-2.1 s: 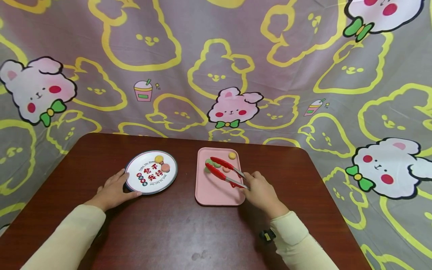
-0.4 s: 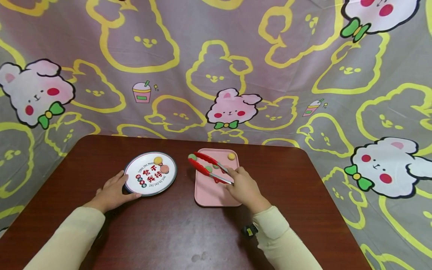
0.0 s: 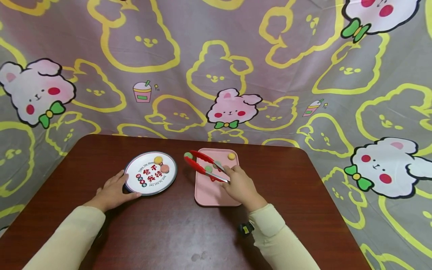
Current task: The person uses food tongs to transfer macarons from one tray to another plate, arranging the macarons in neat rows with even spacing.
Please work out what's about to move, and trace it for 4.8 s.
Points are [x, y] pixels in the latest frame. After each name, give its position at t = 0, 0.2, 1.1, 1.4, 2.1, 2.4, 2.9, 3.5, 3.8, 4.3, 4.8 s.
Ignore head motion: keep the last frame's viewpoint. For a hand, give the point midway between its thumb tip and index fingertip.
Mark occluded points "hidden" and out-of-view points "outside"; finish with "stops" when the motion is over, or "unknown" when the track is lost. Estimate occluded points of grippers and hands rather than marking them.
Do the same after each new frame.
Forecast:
red-tipped metal tongs: [210, 167] [208, 168] [199, 167] [195, 166] [188, 166] [185, 166] [180, 167] [176, 168] [174, 169] [172, 171] [169, 172]
green macaron: [188, 156] [186, 156] [176, 156] [172, 155] [165, 155] [161, 156] [157, 158] [152, 159] [151, 160] [149, 162] [146, 164]
right hand: [222, 175] [220, 175] [210, 174] [205, 174] [198, 174] [195, 173] [190, 174] [185, 175] [183, 175] [182, 178] [179, 178]

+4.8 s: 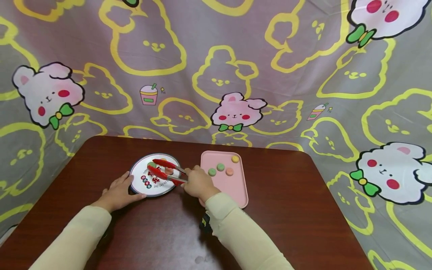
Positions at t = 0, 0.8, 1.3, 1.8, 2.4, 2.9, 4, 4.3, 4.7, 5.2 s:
red-tipped metal tongs: [173, 173] [171, 174] [171, 175] [171, 176] [171, 175] [171, 176] [171, 175] [173, 174] [175, 173] [182, 172]
right hand: [183, 180] [180, 180] [180, 181] [180, 182] [180, 182] [180, 183] [181, 181] [182, 180] [186, 178] [192, 177]

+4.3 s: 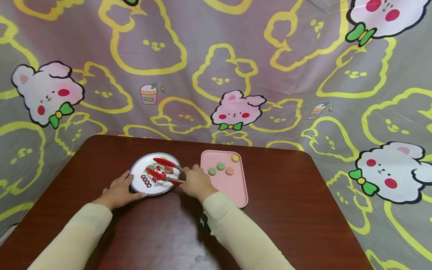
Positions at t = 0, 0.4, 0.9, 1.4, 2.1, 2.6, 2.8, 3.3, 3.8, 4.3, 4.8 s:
red-tipped metal tongs: [173, 173] [175, 172] [182, 171] [189, 172] [199, 174] [209, 178] [213, 179] [220, 180] [227, 181] [229, 182] [230, 182]
right hand: [182, 179] [185, 178] [192, 176] [198, 178] [209, 181] [219, 185] [223, 185] [231, 186] [237, 187] [241, 188] [242, 190]

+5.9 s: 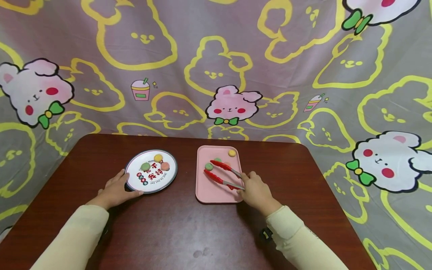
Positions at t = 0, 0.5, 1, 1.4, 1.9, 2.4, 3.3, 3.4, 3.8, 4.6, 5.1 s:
red-tipped metal tongs: [227, 178] [227, 177] [227, 176] [226, 176] [226, 176] [227, 175] [228, 173] [228, 173] [227, 172] [224, 169] [221, 169]
green macaron: [209, 167] [209, 167] [209, 167] [209, 167] [209, 167] [209, 166] [209, 162] [209, 162] [208, 162] [205, 159] [201, 159]
right hand: [239, 185] [240, 184] [240, 183] [239, 183] [240, 183] [240, 182] [240, 180] [240, 180] [239, 179] [236, 176] [232, 176]

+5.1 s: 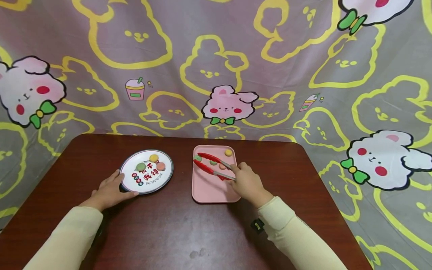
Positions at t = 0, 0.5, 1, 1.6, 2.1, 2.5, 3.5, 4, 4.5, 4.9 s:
red-tipped metal tongs: [217, 168] [215, 167] [210, 166] [203, 166] [198, 165] [192, 166] [183, 168] [179, 170] [176, 169] [174, 170]
green macaron: [197, 158] [194, 158] [188, 158] [181, 158] [176, 157] [171, 158] [160, 163] [156, 164] [154, 164] [151, 164]
right hand: [229, 175] [226, 174] [221, 173] [214, 171] [210, 170] [205, 171] [196, 174] [191, 173] [188, 173] [185, 174]

